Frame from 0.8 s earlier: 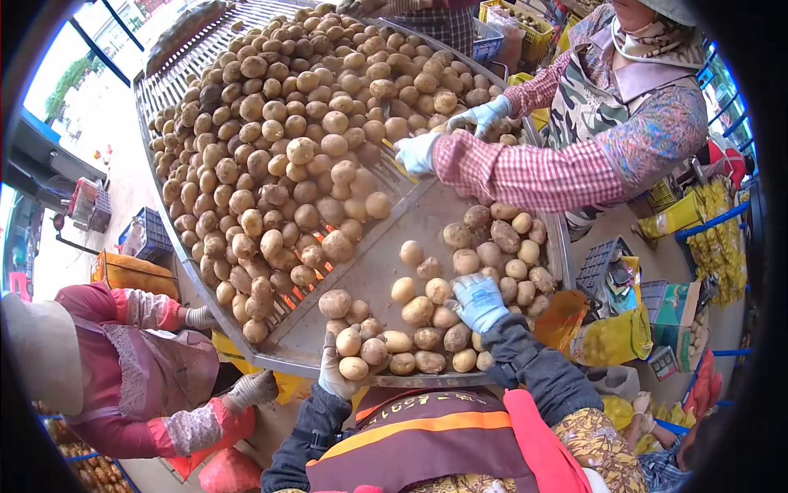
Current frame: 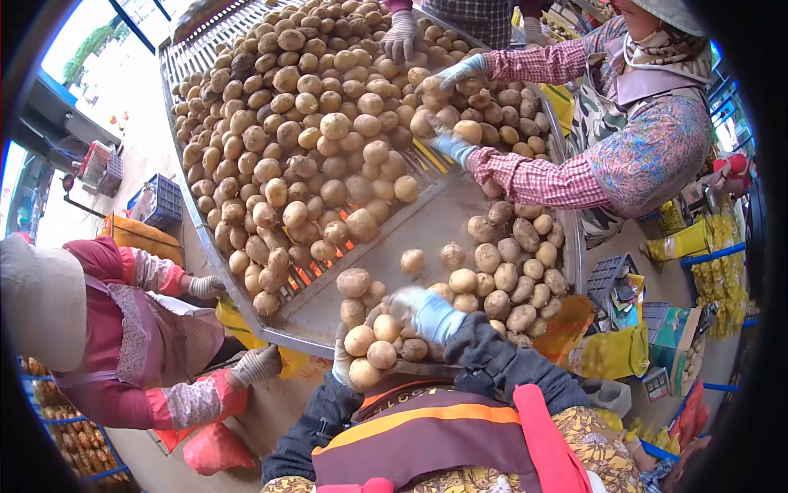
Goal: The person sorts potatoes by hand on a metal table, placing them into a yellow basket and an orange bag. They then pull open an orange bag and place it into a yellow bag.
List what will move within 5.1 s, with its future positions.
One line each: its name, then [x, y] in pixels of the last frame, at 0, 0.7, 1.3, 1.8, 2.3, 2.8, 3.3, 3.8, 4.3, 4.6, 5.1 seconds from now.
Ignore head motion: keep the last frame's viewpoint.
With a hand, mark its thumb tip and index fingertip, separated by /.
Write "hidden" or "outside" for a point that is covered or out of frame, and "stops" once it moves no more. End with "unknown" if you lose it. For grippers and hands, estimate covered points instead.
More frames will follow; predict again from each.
handful of potatoes: [373, 348] [345, 344] [312, 364] [325, 348] [356, 339] [424, 345] [424, 348] [375, 342] [391, 342] [392, 359] [382, 398]
left hand: [335, 319]/[377, 306] [303, 330]/[345, 315] [292, 355]/[310, 346] [299, 331]/[318, 330] [316, 324]/[353, 313] [379, 321]/[425, 306] [407, 332]/[414, 342] [342, 324]/[366, 316] [347, 325]/[391, 318] [351, 348]/[393, 333] [333, 393]/[364, 370]
right hand: [387, 314]/[383, 301] [366, 329]/[359, 310] [425, 272]/[425, 240] [413, 310]/[407, 293] [386, 313]/[379, 282] [541, 305]/[549, 289] [479, 303]/[477, 277] [471, 289]/[476, 267] [433, 303]/[440, 270] [451, 325]/[455, 294] [397, 391]/[397, 356]

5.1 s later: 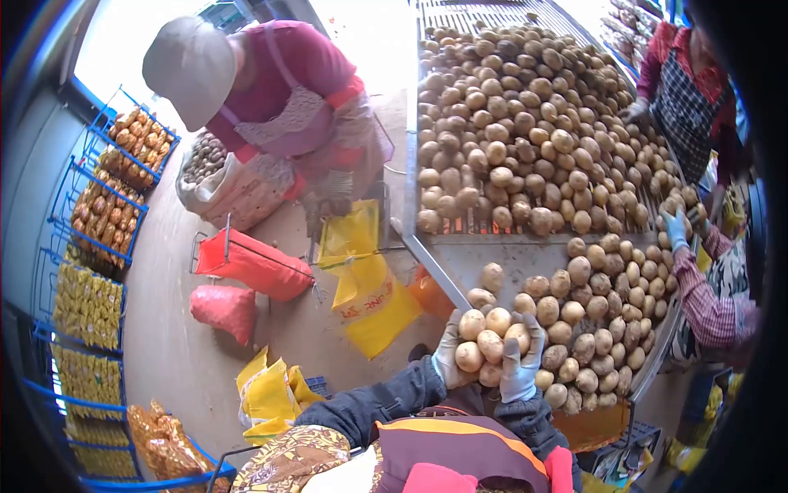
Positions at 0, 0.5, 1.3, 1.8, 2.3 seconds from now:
handful of potatoes: [489, 341] [324, 312] hidden hidden hidden
left hand: [458, 308]/[493, 309] [304, 297]/[325, 294] [220, 324]/[238, 330] [258, 337]/[270, 341] [334, 294]/[342, 289]
right hand: [510, 341]/[524, 317] [325, 295]/[344, 284] [268, 266]/[263, 250] [345, 292]/[357, 272] [462, 378]/[487, 372]

